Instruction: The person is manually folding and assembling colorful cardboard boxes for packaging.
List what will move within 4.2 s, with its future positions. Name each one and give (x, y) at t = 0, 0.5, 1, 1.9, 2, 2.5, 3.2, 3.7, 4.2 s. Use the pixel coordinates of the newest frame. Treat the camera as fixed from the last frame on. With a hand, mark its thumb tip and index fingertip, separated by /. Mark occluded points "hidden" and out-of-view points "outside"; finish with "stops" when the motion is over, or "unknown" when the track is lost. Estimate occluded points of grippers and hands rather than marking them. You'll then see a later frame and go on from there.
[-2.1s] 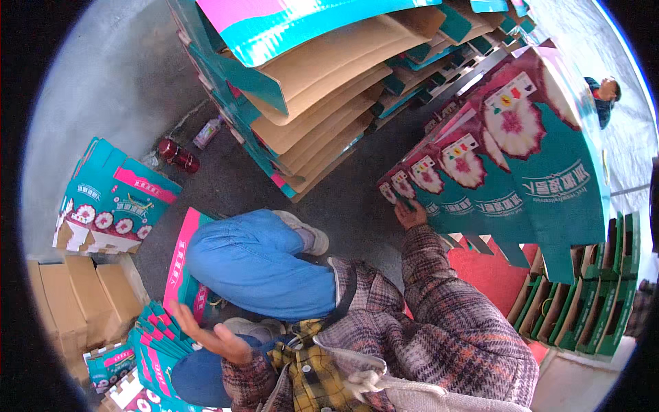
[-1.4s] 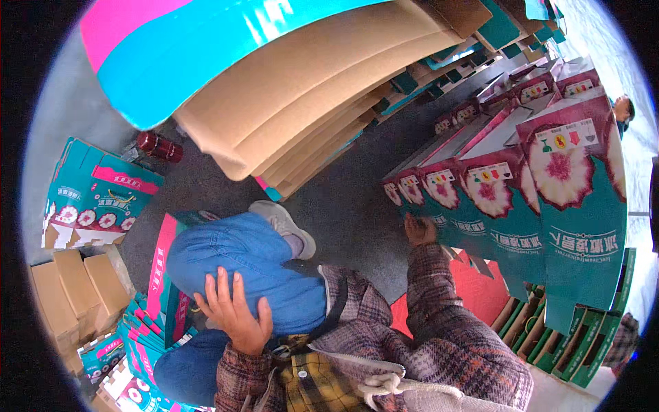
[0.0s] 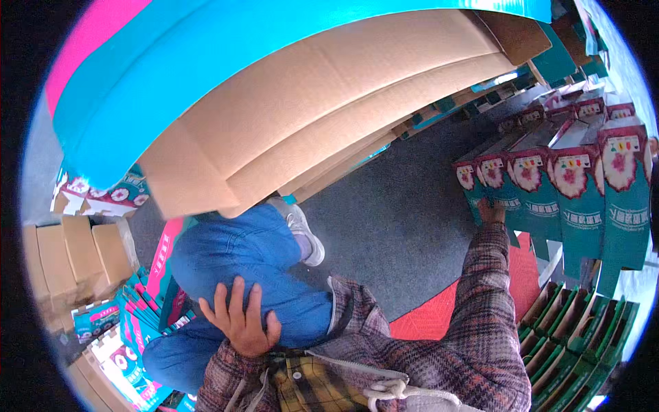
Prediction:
stack of nested teal boxes: (554, 191) (644, 171) stops
stack of nested teal boxes: (288, 113) (370, 87) (367, 115) (512, 257) (521, 243) (526, 221) (533, 237) stops
teal and pink cardboard box: (168, 263) (168, 263) (168, 263) (168, 263) (168, 263) (168, 263) (168, 263) (200, 233) (186, 249)
left hand: (268, 311)/(253, 286) (284, 321)/(266, 297) (272, 327)/(256, 307) (259, 338)/(245, 321) (258, 336)/(243, 320) (270, 328)/(255, 311) (126, 277)/(110, 274) (157, 277)/(168, 280) (158, 285)/(176, 280)
right hand: (495, 196)/(490, 193) (366, 144)/(355, 149) (380, 164)/(376, 161) (437, 239)/(431, 232) (447, 239)/(440, 233) (463, 245)/(457, 240) (370, 257)/(371, 260) (230, 232)/(230, 217) (199, 243)/(211, 213)

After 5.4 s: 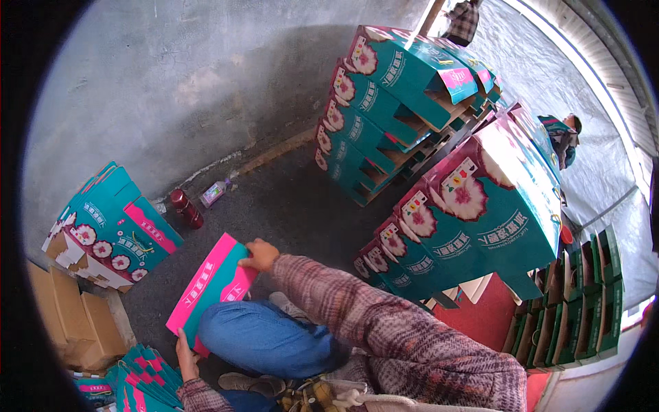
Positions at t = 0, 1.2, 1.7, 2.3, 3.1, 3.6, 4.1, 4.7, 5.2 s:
teal and pink cardboard box: (214, 288) (287, 214) (296, 187) (329, 215) stops
teal and pink cardboard box: (139, 397) (139, 397) (139, 397) (139, 397) outside outside (190, 393) (214, 298) (240, 292)
left hand: (178, 326)/(188, 325) (235, 281)/(251, 274) (221, 345)/(223, 333) (249, 387)/(217, 392) (238, 406)/outside outside outside outside/(196, 403) (258, 336)/(246, 328)
right hand: (240, 262)/(248, 246) (280, 270)/(278, 243) (287, 228)/(287, 204) (276, 211)/(267, 218) (283, 262)/(265, 256) (272, 261)/(257, 255) (224, 379)/(195, 392) (226, 173)/(220, 180) (220, 195)/(214, 178)

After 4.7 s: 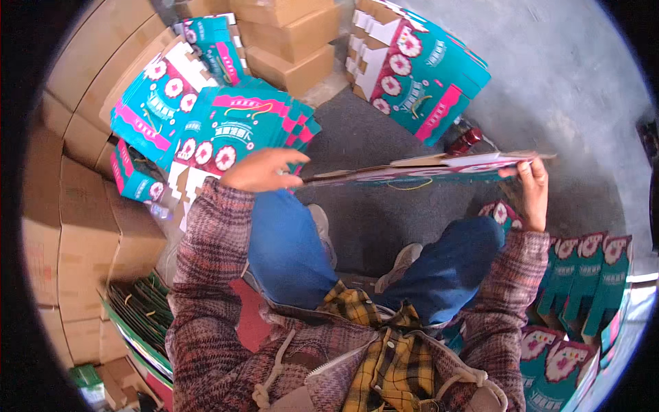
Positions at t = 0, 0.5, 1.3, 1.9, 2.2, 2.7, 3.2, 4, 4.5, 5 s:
teal and pink cardboard box: (412, 170) (418, 193) (418, 201) (426, 203) (430, 202) (423, 200) (429, 196) (412, 195) (394, 171) (396, 172)
left hand: (300, 178)/(307, 156) (397, 213)/(399, 201) (386, 207)/(397, 179) (378, 240)/(410, 215) (377, 242)/(405, 216) (387, 250)/(407, 223) (398, 246)/(399, 219) (397, 250)/(404, 233) (375, 196)/(368, 175) (386, 208)/(379, 185)
right hand: (520, 158)/(511, 155) (497, 158)/(497, 149) (446, 186)/(443, 179) (473, 173)/(473, 164) (472, 173)/(476, 161) (460, 164)/(468, 145) (482, 147)/(481, 144) (475, 160)/(462, 175) (441, 170)/(451, 154) (422, 196)/(419, 166)

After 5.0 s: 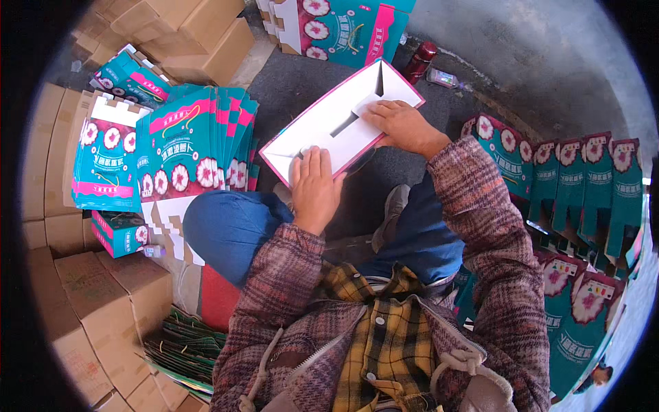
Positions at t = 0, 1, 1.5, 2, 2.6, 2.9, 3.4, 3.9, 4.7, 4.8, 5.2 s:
teal and pink cardboard box: (342, 124) (343, 130) (370, 156) (349, 113) (364, 153) (359, 159) (363, 156) (364, 159) (366, 161) (362, 162) (368, 161)
left hand: (341, 170)/(324, 148) (249, 149)/(275, 145) (283, 152)/(302, 149) (261, 163)/(268, 149) (303, 155)/(292, 147) (311, 162)/(297, 157) (330, 175)/(308, 169) (328, 174)/(309, 168) (297, 173)/(295, 168) (293, 170)/(296, 166) (326, 186)/(304, 163)
right hand: (381, 140)/(365, 108) (406, 69)/(403, 87) (432, 76)/(424, 100) (453, 91)/(428, 83) (417, 113)/(416, 120) (399, 139)/(405, 132) (415, 136)/(414, 130) (405, 124)/(417, 128) (411, 144)/(420, 113) (411, 144)/(419, 113) (423, 131)/(438, 114)

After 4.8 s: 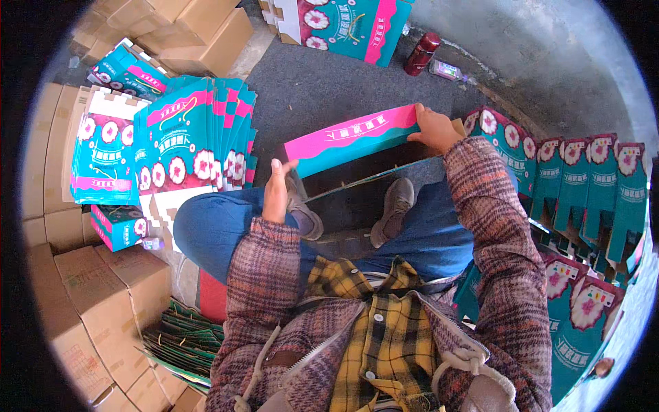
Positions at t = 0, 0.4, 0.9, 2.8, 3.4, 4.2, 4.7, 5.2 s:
teal and pink cardboard box: (360, 154) (367, 153) (360, 151) (535, 159) (528, 153) stops
teal and pink cardboard box: (173, 149) (173, 149) (173, 149) (173, 149) (173, 149) (170, 164) (160, 154) (178, 71)
left hand: (289, 162)/(292, 158) (323, 178)/(301, 154) (299, 162)/(300, 160) (399, 177)/(404, 153) (233, 172)/(223, 155) (200, 188)/(212, 175) (173, 180)/(172, 173) (139, 182)/(121, 162)
right hand: (412, 136)/(421, 104) (424, 123)/(440, 106) (416, 145)/(421, 121) (500, 144)/(521, 136) (456, 153)/(458, 129) (430, 142)/(428, 122) (426, 142)/(433, 129) (429, 143)/(439, 132)

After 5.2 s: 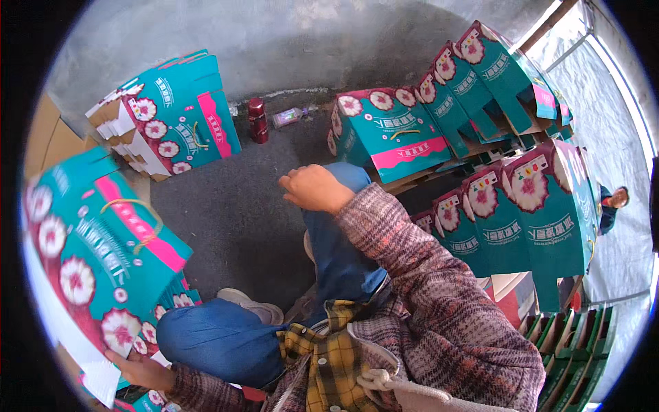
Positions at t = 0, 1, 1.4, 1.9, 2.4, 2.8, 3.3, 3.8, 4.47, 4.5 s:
teal and pink cardboard box: (98, 257) (204, 213) (229, 221) (245, 188) (258, 199) (256, 195) (255, 201) (255, 194) (242, 217) (231, 225)
left hand: (124, 353)/(102, 344) (202, 233)/(162, 214) (233, 220)/(198, 203) (225, 252)/(204, 224) (266, 264)/(249, 230) (271, 266)/(252, 231) (277, 284)/(260, 252) (278, 246)/(268, 223) (259, 277)/(253, 261) (251, 281)/(243, 268)
right hand: (287, 197)/(290, 183) (220, 182)/(231, 186) (226, 182)/(227, 187) (270, 136)/(271, 138) (273, 138)/(279, 119) (252, 121)/(248, 105) (231, 131)/(230, 124) (249, 154)/(248, 150) (268, 163)/(270, 163) (258, 164)/(267, 167)

